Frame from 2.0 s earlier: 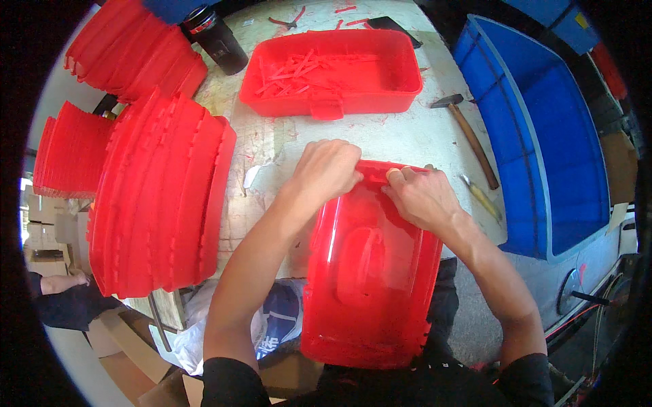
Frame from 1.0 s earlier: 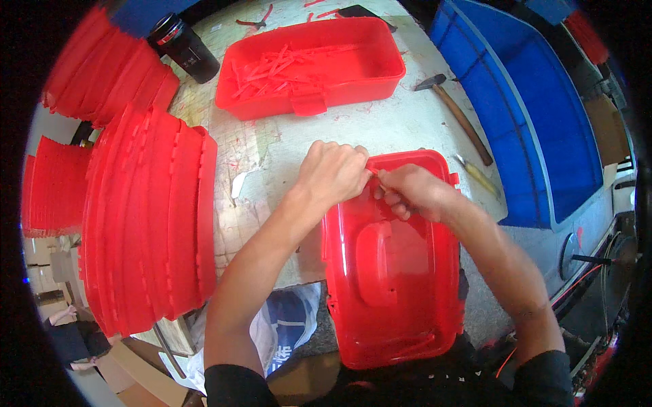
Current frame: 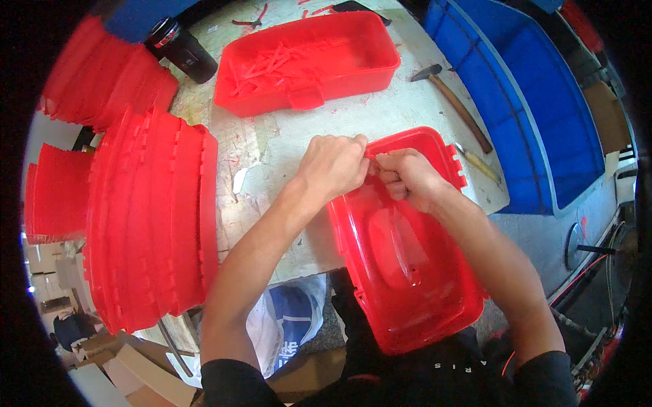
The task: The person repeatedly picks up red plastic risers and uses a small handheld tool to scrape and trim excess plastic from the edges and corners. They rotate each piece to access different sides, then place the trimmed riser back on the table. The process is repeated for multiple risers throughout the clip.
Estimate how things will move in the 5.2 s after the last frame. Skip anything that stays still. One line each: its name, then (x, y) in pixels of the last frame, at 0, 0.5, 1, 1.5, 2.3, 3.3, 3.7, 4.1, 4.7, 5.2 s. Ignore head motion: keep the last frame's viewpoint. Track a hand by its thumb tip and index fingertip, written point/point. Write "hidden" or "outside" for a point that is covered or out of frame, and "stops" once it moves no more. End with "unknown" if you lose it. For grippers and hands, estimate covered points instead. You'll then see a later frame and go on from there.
red plastic toolbox lid: (405, 244) (401, 247) (403, 245) (402, 244) (403, 245) (368, 196) (395, 229) (403, 224) (400, 229) (383, 241)
yellow-handled trimming knife: (479, 164) (479, 164) (479, 164) (479, 164) (479, 164) (482, 170) (460, 192) (461, 197) (479, 255) (478, 194)
left hand: (362, 161)/(354, 149) (362, 161)/(353, 155) (361, 167)/(354, 159) (365, 162)/(359, 156) (367, 156)/(369, 147) (403, 116)/(381, 92) (416, 162)/(399, 156) (417, 166)/(406, 162) (423, 168)/(409, 163) (422, 162)/(410, 154)
right hand: (379, 157)/(373, 168) (382, 162)/(379, 177) (378, 159)/(375, 172) (382, 158)/(375, 170) (400, 150)/(407, 153) (480, 175)/(476, 168) (458, 187)/(457, 206) (459, 193)/(457, 212) (478, 259)/(474, 268) (479, 200)/(482, 198)

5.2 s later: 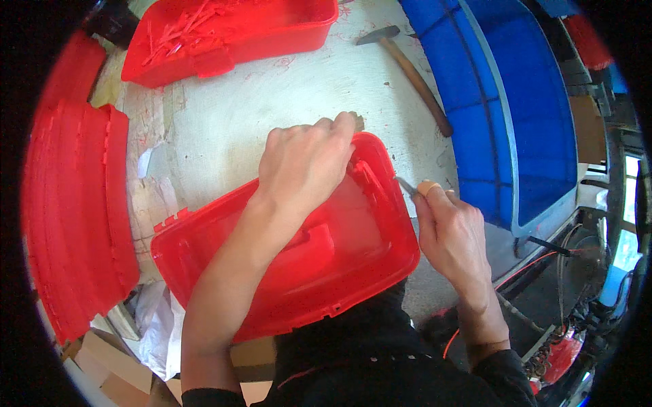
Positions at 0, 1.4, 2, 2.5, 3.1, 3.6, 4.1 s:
red plastic toolbox lid: (290, 239) (295, 239) (225, 225) (276, 227) (271, 222) (272, 218) (280, 231)
yellow-handled trimming knife: (417, 194) (447, 255) (430, 226) (404, 225) (394, 231) (388, 309) (417, 194)
left hand: (349, 144)/(334, 133) (351, 144)/(338, 132) (169, 136)/(161, 123) (315, 190)/(313, 133) (335, 160)/(305, 153) (324, 152)/(295, 143) (319, 152)/(300, 144)
right hand: (418, 200)/(423, 197) (434, 264)/(444, 249) (419, 229)/(427, 212) (403, 221)/(392, 233) (391, 228)/(381, 238) (388, 305)/(386, 299) (419, 195)/(428, 200)

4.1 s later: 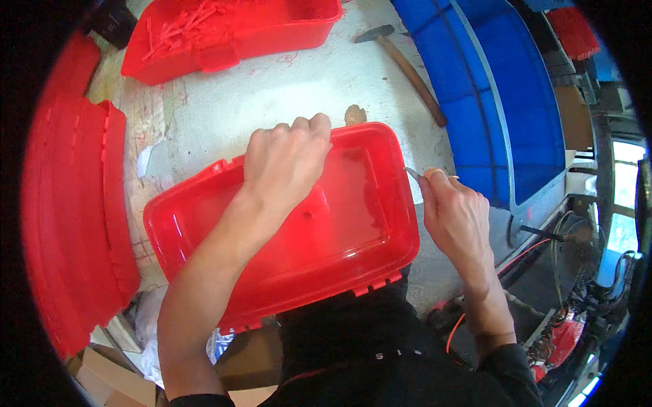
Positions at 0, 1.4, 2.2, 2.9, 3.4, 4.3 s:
red plastic toolbox lid: (285, 226) (280, 218) (258, 212) (257, 179) (275, 180) (275, 180)
yellow-handled trimming knife: (421, 180) (433, 224) (397, 242) (440, 149) hidden hidden
left hand: (324, 144)/(306, 137) (309, 143)/(285, 141) (299, 145)/(273, 138) (202, 203)/(217, 127) (294, 291)/(298, 274) (169, 307)/(160, 305)
right hand: (423, 181)/(431, 185) (418, 225)/(424, 224) (390, 255)/(388, 231) (421, 148)/(418, 147) (413, 129)/(408, 110) (462, 196)/(467, 174)

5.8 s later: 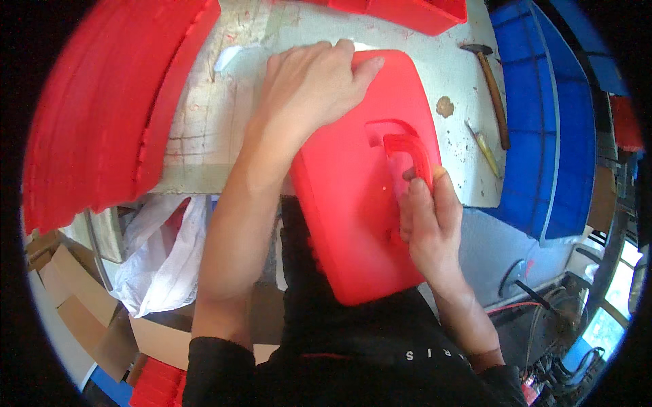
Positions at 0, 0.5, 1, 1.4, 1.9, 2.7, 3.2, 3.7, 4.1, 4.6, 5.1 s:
red plastic toolbox lid: (365, 178) (361, 179) (366, 183) (369, 182) (376, 186) (383, 180) (381, 177) (380, 176) (383, 180) (346, 181) (274, 252)
yellow-handled trimming knife: (485, 151) (485, 151) (485, 151) (485, 151) (485, 151) (485, 151) (485, 151) (485, 151) (485, 151) (478, 149) (410, 234)
red plastic carry handle: (418, 168) (419, 159) (426, 177) (420, 174) (420, 179) (433, 172) (421, 164) (419, 172) (431, 187) (372, 160) (251, 272)
left hand: (365, 64)/(335, 57) (377, 63)/(348, 66) (385, 69)/(358, 68) (385, 70)/(352, 69) (405, 84)/(373, 75) (414, 83)/(385, 76) (409, 80)/(380, 74) (405, 75)/(375, 67) (401, 76)/(372, 71) (415, 79)/(404, 66) (261, 205)/(260, 199)
right hand: (417, 180)/(406, 177) (422, 168)/(409, 170) (423, 187)/(413, 187) (418, 185)/(408, 183) (419, 179)/(417, 159) (420, 168)/(423, 144) (411, 161)/(414, 132) (405, 149)/(405, 123) (430, 149)/(446, 126) (473, 157)/(481, 139) (415, 235)/(408, 236)

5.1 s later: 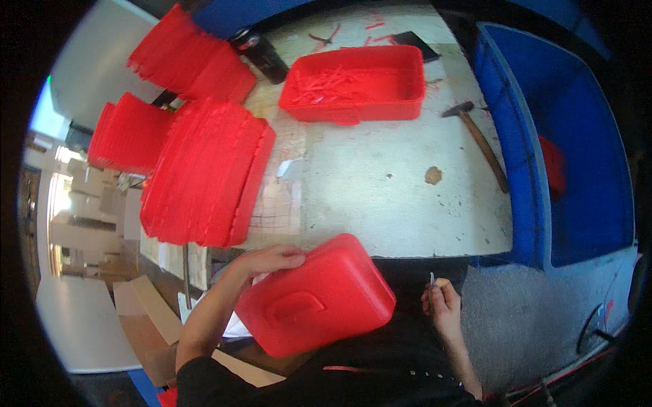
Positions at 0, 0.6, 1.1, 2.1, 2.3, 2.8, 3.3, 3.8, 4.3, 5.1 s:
red plastic toolbox lid: (316, 295) (319, 243) (337, 248) (335, 245) (332, 246) (335, 249) (129, 138) (162, 158) (154, 162) (164, 158)
yellow-handled trimming knife: (432, 289) (426, 249) (387, 245) (386, 251) (389, 262) (396, 257) (415, 190) (439, 182) stops
red plastic carry handle: (295, 303) (324, 231) (358, 254) (362, 252) (364, 254) (363, 259) hidden hidden hidden hidden
left hand: (304, 259)/(310, 259) (242, 204)/(259, 188) (284, 218)/(299, 206) (289, 223)/(307, 212) (286, 223)/(304, 214) (284, 232)/(300, 220) (111, 198)/(109, 168) (165, 157)/(154, 151) (159, 182)/(144, 170) (274, 243)/(269, 220)
right hand: (434, 288)/(428, 290) (428, 254)/(424, 248) (392, 259)/(392, 249) (392, 257)/(396, 255) (394, 267)/(398, 264) (387, 270)/(399, 254) (423, 201)/(424, 178) (550, 159)/(545, 146) (538, 146)/(542, 122) (396, 294)/(400, 294)

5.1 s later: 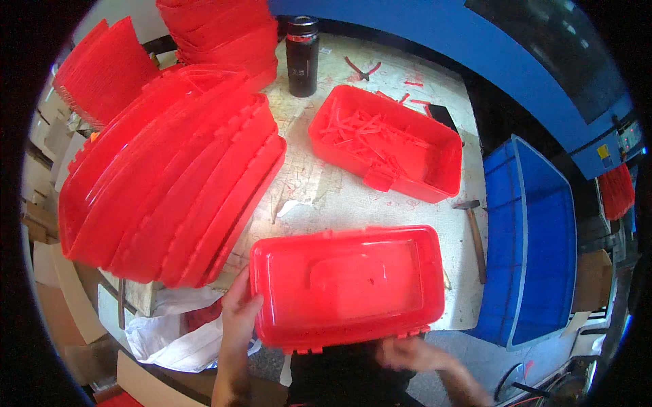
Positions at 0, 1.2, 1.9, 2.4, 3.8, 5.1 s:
red plastic toolbox lid: (346, 287) (376, 294) (366, 289) (351, 306) (369, 314) (375, 316)
small red plastic strip: hidden (418, 329) (446, 357) hidden (387, 246) (384, 246)
left hand: (261, 297)/(255, 265) (414, 326)/(425, 329) (430, 257)/(437, 248) (346, 226)/(334, 215) (375, 248)/(364, 234) (373, 240)/(365, 232)
right hand: (383, 359)/(381, 358) (416, 322)/(425, 310) (447, 364)/(446, 358) (416, 273)/(419, 268) (401, 254)/(405, 257) (393, 241)/(386, 247)

